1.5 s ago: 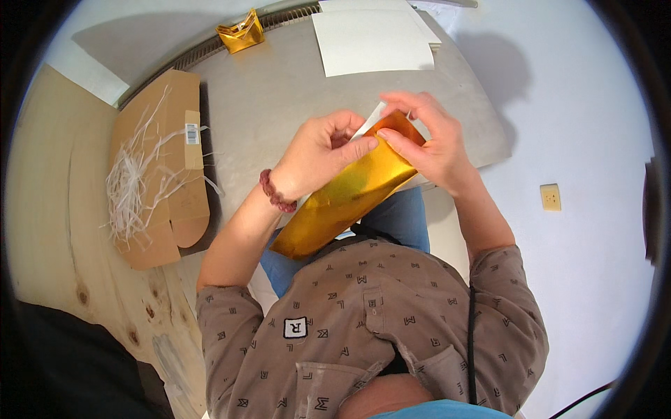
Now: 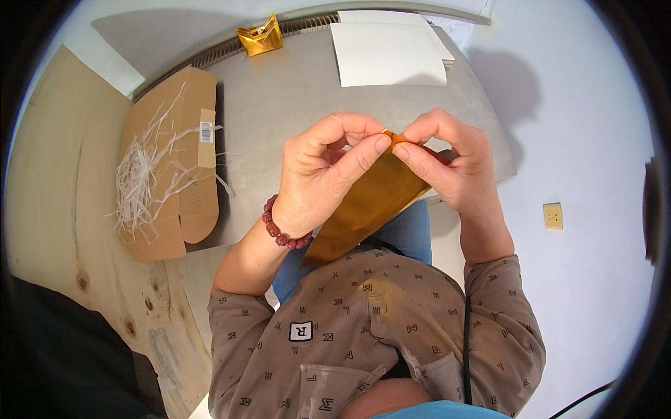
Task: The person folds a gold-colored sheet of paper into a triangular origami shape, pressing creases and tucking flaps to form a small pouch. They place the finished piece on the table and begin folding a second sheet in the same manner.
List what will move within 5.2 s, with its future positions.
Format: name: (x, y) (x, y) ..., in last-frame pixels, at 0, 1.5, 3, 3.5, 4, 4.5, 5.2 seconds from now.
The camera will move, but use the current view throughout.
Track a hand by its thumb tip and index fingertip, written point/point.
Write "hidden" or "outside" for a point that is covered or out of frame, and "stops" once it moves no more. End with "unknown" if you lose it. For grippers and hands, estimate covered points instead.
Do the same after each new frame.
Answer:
gold foil paper sheet: (367, 199) (359, 176) (371, 180) (372, 181) (375, 181) (382, 141) (387, 146)
left hand: (379, 147)/(382, 130) (336, 108)/(336, 101) (366, 124)/(366, 113) (370, 129)/(369, 113) (375, 132)/(376, 120) (280, 156)/(279, 151) (278, 149)/(275, 140)
right hand: (396, 150)/(407, 148) (431, 124)/(433, 129) (388, 114)/(395, 113) (397, 115)/(397, 111) (397, 104)/(397, 101) (497, 88)/(491, 79) (501, 101)/(496, 92)

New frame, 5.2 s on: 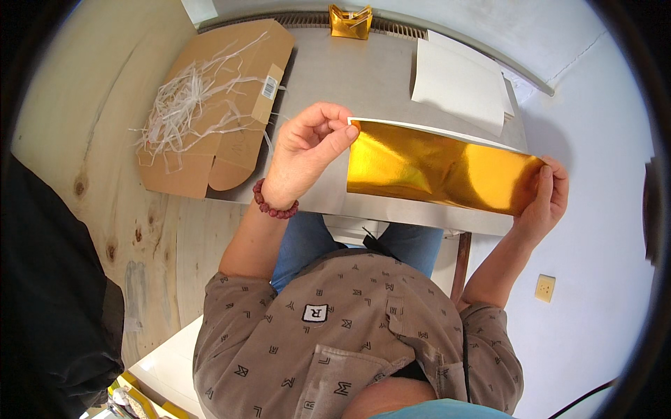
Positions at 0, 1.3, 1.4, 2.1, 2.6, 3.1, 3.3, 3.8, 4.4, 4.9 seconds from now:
gold foil paper sheet: (446, 170) (431, 166) (433, 165) (427, 167) (429, 168) (426, 168) (427, 168) (422, 167) (425, 169) (420, 165)
left hand: (352, 131)/(352, 121) (353, 129)/(352, 127) (353, 127)/(352, 125) (323, 129)/(325, 125) (318, 127)/(320, 125) (318, 130)/(319, 125) (319, 130)/(319, 127) (323, 132)/(322, 127) (343, 137)/(343, 132) (342, 130)/(342, 127)
right hand: (546, 169)/(545, 160) (523, 170)/(523, 163) (523, 170)/(523, 163) (504, 168)/(506, 163) (504, 166)/(507, 160) (503, 164)/(505, 157) (503, 164)/(504, 157) (505, 165)/(506, 158) (514, 166)/(510, 162) (506, 163)/(501, 159)

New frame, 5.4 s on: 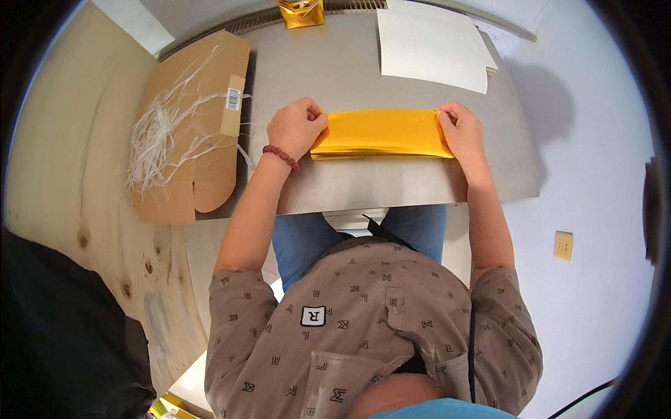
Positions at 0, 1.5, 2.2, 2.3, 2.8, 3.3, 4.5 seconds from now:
gold foil paper sheet: (381, 133) (387, 131) (388, 131) (391, 133) (400, 136) (405, 127) (398, 140)
left hand: (321, 118)/(316, 117) (396, 155)/(371, 120) (384, 140)/(363, 115) (388, 128)/(376, 105) (391, 142)/(399, 121) (393, 143)/(400, 119) (404, 158)/(401, 122)
right hand: (441, 113)/(440, 113) (413, 150)/(436, 115) (415, 148)/(436, 114) (415, 147)/(436, 115) (413, 148)/(435, 114) (392, 170)/(399, 139) (423, 127)/(415, 104)

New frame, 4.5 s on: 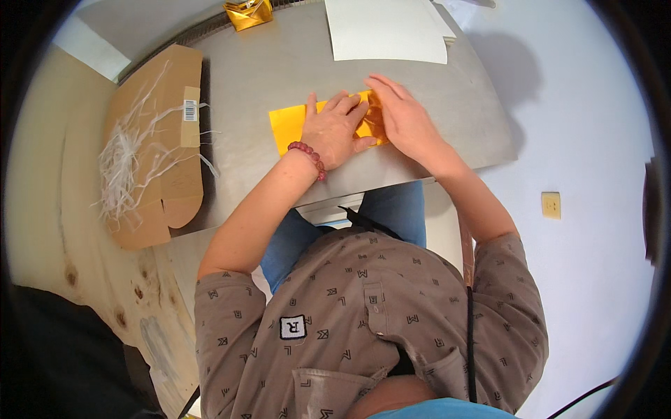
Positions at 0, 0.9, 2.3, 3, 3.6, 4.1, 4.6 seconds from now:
gold foil paper sheet: (362, 124) (337, 130) (343, 128) (338, 134) (345, 126) (347, 124) (365, 133)
left hand: (370, 141)/(363, 105) (307, 167)/(275, 117) (331, 160)/(329, 135) (310, 170)/(305, 135) (301, 166)/(300, 131) (300, 164)/(297, 131) (334, 187)/(320, 154)
right hand: (385, 106)/(373, 85) (366, 112)/(354, 92) (377, 115)/(355, 96) (377, 115)/(359, 100) (339, 197)/(329, 169) (416, 156)/(413, 133) (364, 194)/(359, 174)

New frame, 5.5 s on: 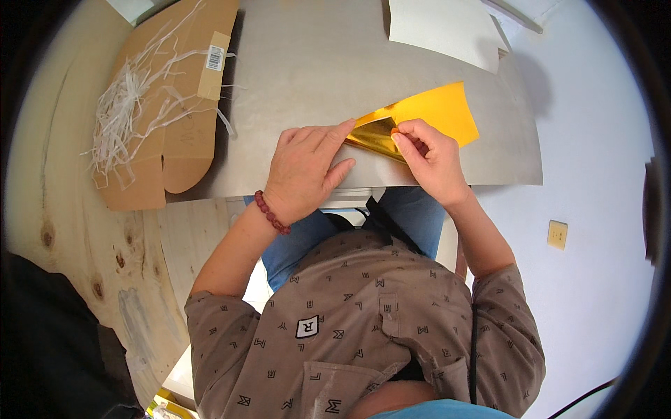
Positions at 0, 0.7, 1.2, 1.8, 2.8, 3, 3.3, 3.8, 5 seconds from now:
gold foil paper sheet: (411, 117) (397, 125) (399, 128) (400, 129) (403, 125) stops
left hand: (346, 162)/(350, 122) (363, 202)/(373, 162) (363, 204)/(370, 157) (353, 213)/(365, 155) (350, 211)/(360, 153) (358, 215)/(359, 145) unknown
right hand: (396, 138)/(396, 134) (401, 138)/(403, 136) (406, 137)/(408, 135) (407, 138)/(409, 134) (401, 139)/(406, 133) (403, 139)/(410, 127) (398, 134)/(410, 130) (403, 133)/(413, 131) (411, 121)/(414, 111)

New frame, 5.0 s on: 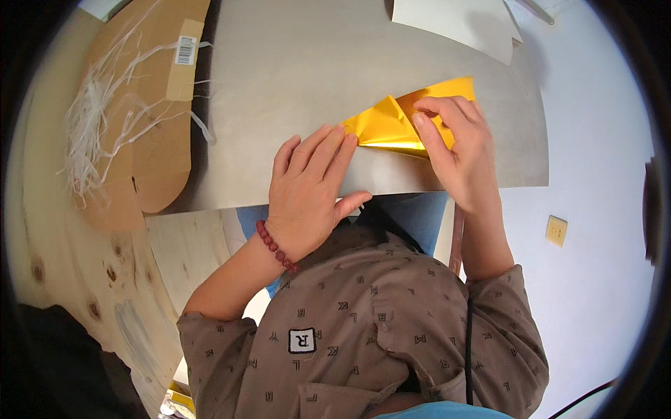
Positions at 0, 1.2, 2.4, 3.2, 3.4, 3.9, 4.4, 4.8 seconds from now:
gold foil paper sheet: (407, 122) (418, 120) (416, 118) (379, 100) (390, 135) (398, 145) (404, 143) (398, 137)
left hand: (362, 194)/(350, 139) (369, 190)/(371, 145) (330, 171)/(327, 128) (422, 219)/(434, 183) (473, 186)/(485, 162) (398, 107)/(404, 90) (405, 121)/(410, 92) (339, 175)/(346, 144)
right hand: (416, 120)/(419, 107) (412, 209)/(412, 165) (426, 173)/(403, 161) (445, 111)/(424, 97) (431, 106)/(415, 93) (419, 118)/(415, 93) (407, 155)/(411, 119) (384, 191)/(389, 144)

